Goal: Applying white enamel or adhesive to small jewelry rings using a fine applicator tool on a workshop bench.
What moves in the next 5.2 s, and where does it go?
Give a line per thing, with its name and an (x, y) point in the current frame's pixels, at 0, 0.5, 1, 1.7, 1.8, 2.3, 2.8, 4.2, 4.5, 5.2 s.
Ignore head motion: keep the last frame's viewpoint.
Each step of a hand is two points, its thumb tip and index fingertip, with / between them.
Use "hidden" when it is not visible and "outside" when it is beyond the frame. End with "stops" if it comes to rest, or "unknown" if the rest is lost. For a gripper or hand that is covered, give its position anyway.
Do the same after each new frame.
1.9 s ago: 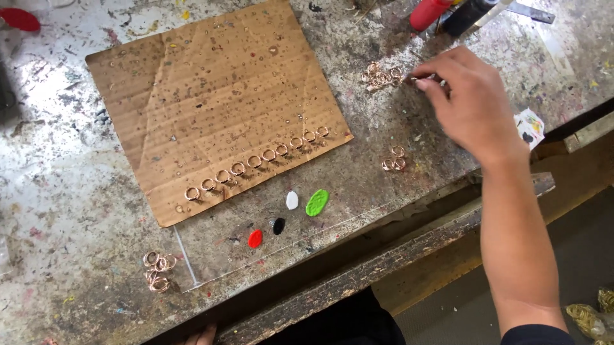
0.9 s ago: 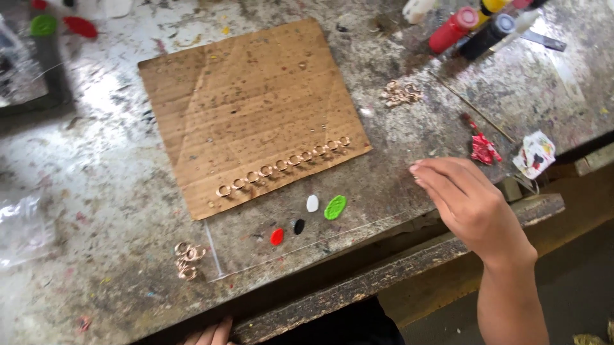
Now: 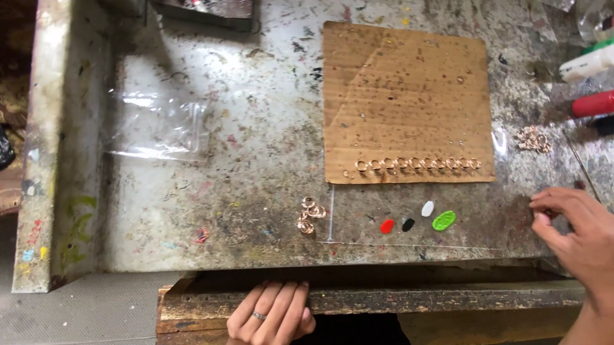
larger bunch of rose-gold rings: (309, 215) (309, 215) (312, 222) (289, 218) (284, 220) (279, 210) stops
small translucent dropper bottle: outside outside outside outside outside outside outside outside outside (582, 237)
small white bottle cap: outside outside outside outside outside outside outside outside outside (537, 232)
right hand: (539, 212)/(536, 202) (419, 238)/(414, 217) (311, 226)/(296, 211) (301, 223)/(274, 206) (287, 231)/(270, 205) (291, 221)/(266, 199) (457, 241)/(457, 234) outside outside (563, 248)/(603, 228)

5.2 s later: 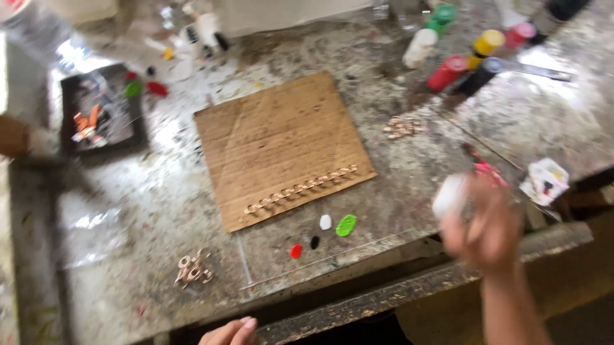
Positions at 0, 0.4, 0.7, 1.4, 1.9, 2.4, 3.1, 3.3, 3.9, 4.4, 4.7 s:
small translucent dropper bottle: (453, 198) (322, 327) outside (298, 343) (297, 235) (278, 220) (281, 224) (280, 225) (281, 226) (285, 223) (284, 231)
small white bottle cap: (396, 212) (298, 334) outside outside (254, 336) (257, 328) stops
left hand: (252, 323)/(252, 325) (302, 344)/(294, 318) outside (258, 335)/outside (243, 326)/outside (250, 322)/outside (255, 326)/(253, 344) stops
right hand: (454, 212)/(471, 183) (334, 327)/(326, 321) outside/(311, 339) (325, 340)/(301, 333) (297, 250)/(287, 228) (269, 236)/(270, 218) (285, 228)/(275, 224) (283, 228)/(274, 225) (292, 226)/(273, 226) (277, 234)/(277, 221) (280, 238)/(272, 229)

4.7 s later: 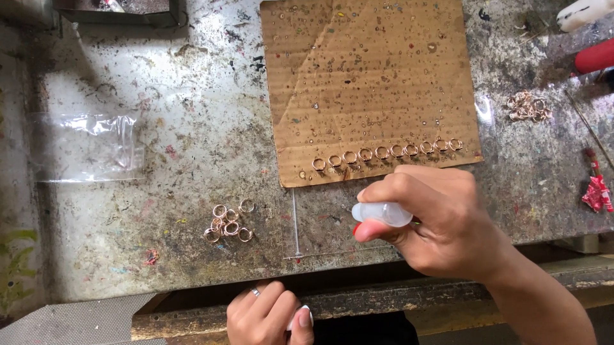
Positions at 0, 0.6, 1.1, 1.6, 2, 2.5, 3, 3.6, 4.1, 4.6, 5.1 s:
small translucent dropper bottle: (385, 213) (374, 203) (370, 203) (398, 205) (440, 219) outside (364, 344) (376, 338) (404, 338) (488, 292) (480, 280)
small white bottle cap: (304, 314) (298, 316) (292, 319) (286, 320) (284, 323) outside (341, 344) (366, 339) (381, 315) (500, 274) (494, 265)
left hand: (304, 310)/(283, 324) (298, 311)/(284, 326) (294, 319)/(288, 322) (286, 327)/(286, 314) (281, 332)/(284, 315) outside/(330, 343) outside/(337, 323) outside/(363, 321) (381, 329)/(377, 300) (341, 259)/(321, 220) (346, 262)/(322, 214)
right hand: (364, 216)/(363, 204) (351, 226)/(358, 196) (347, 220)/(353, 197) (381, 216)/(380, 192) (437, 229)/(437, 196) outside outside/(353, 314) (381, 331)/(359, 340) (422, 344)/(388, 337) (496, 307)/(475, 280) (486, 297)/(469, 268)

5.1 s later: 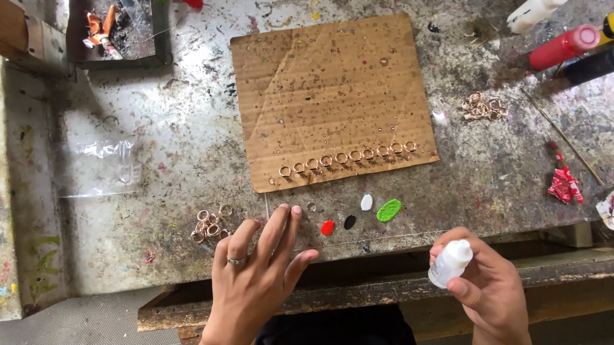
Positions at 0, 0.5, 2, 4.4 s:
white paint bottle: (532, 13) (532, 13) (532, 13) (544, 3)
left hand: (319, 252)/(295, 211) (316, 255)/(291, 215) (320, 250)/(294, 203) (276, 288)/(278, 275)
right hand: (450, 281)/(439, 257) (456, 281)/(445, 257) (450, 278)/(443, 250) outside

